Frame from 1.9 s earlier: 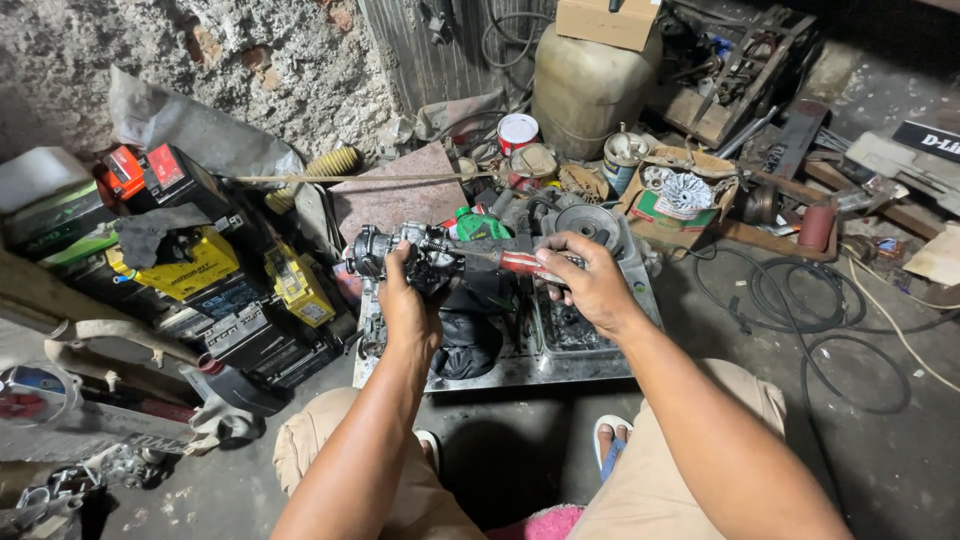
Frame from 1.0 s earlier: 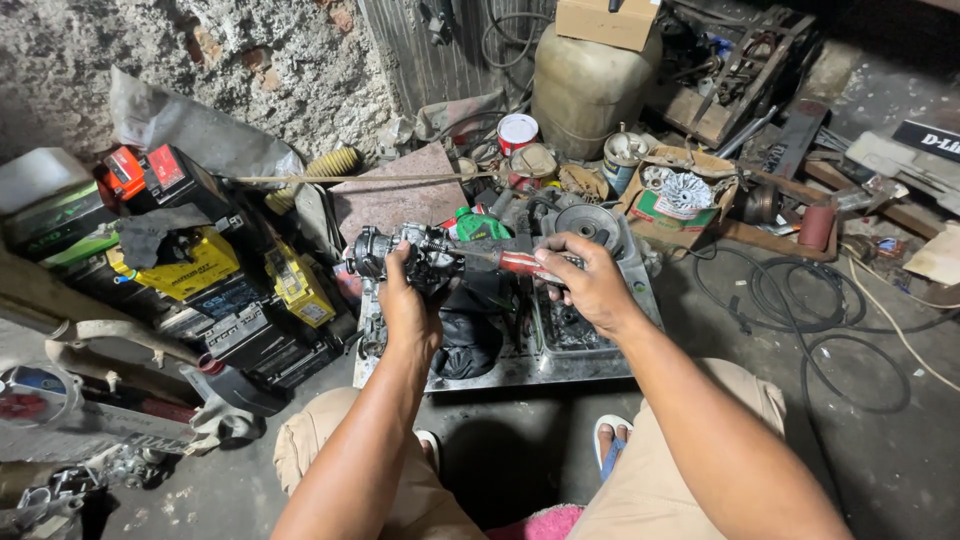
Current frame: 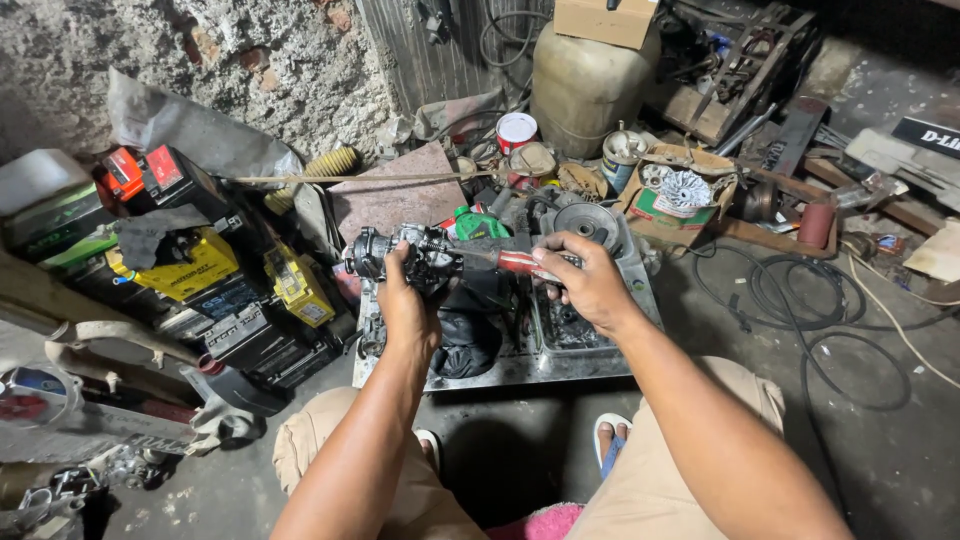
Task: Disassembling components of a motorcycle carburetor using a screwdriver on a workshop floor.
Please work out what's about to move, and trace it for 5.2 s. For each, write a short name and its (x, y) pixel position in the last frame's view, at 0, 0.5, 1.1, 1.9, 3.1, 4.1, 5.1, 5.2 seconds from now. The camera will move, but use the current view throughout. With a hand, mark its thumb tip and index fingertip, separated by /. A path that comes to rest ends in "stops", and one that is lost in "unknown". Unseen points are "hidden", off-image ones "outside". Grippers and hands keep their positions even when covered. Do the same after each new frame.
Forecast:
right hand: (545, 260)/(541, 256) (542, 258)/(537, 256) (540, 258)/(537, 256) (541, 256)/(537, 254) (548, 251)/(554, 232) (556, 240)/(548, 251) stops

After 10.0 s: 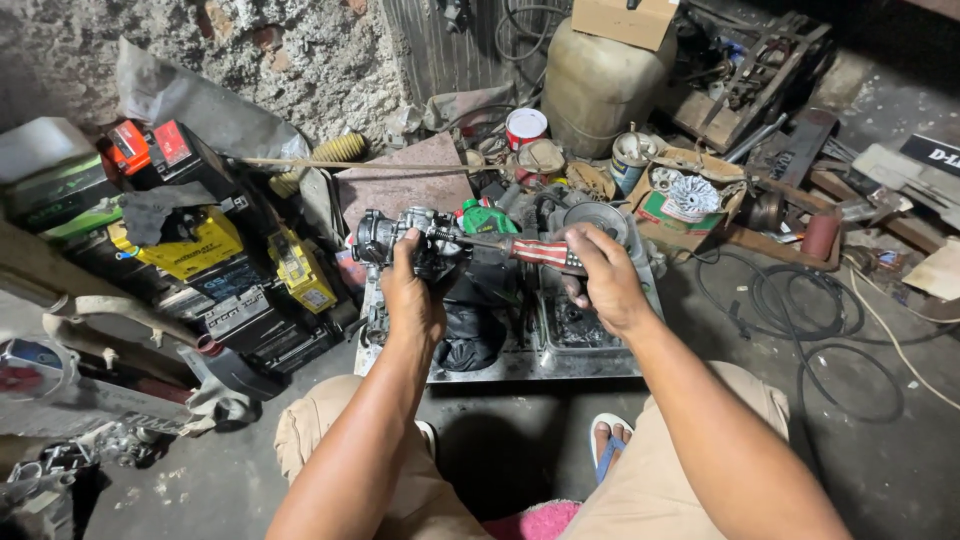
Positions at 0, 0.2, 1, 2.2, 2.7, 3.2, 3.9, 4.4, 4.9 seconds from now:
right hand: (571, 231)/(555, 236) (563, 236)/(560, 227) (559, 239)/(557, 239) (556, 245)/(553, 249) stops

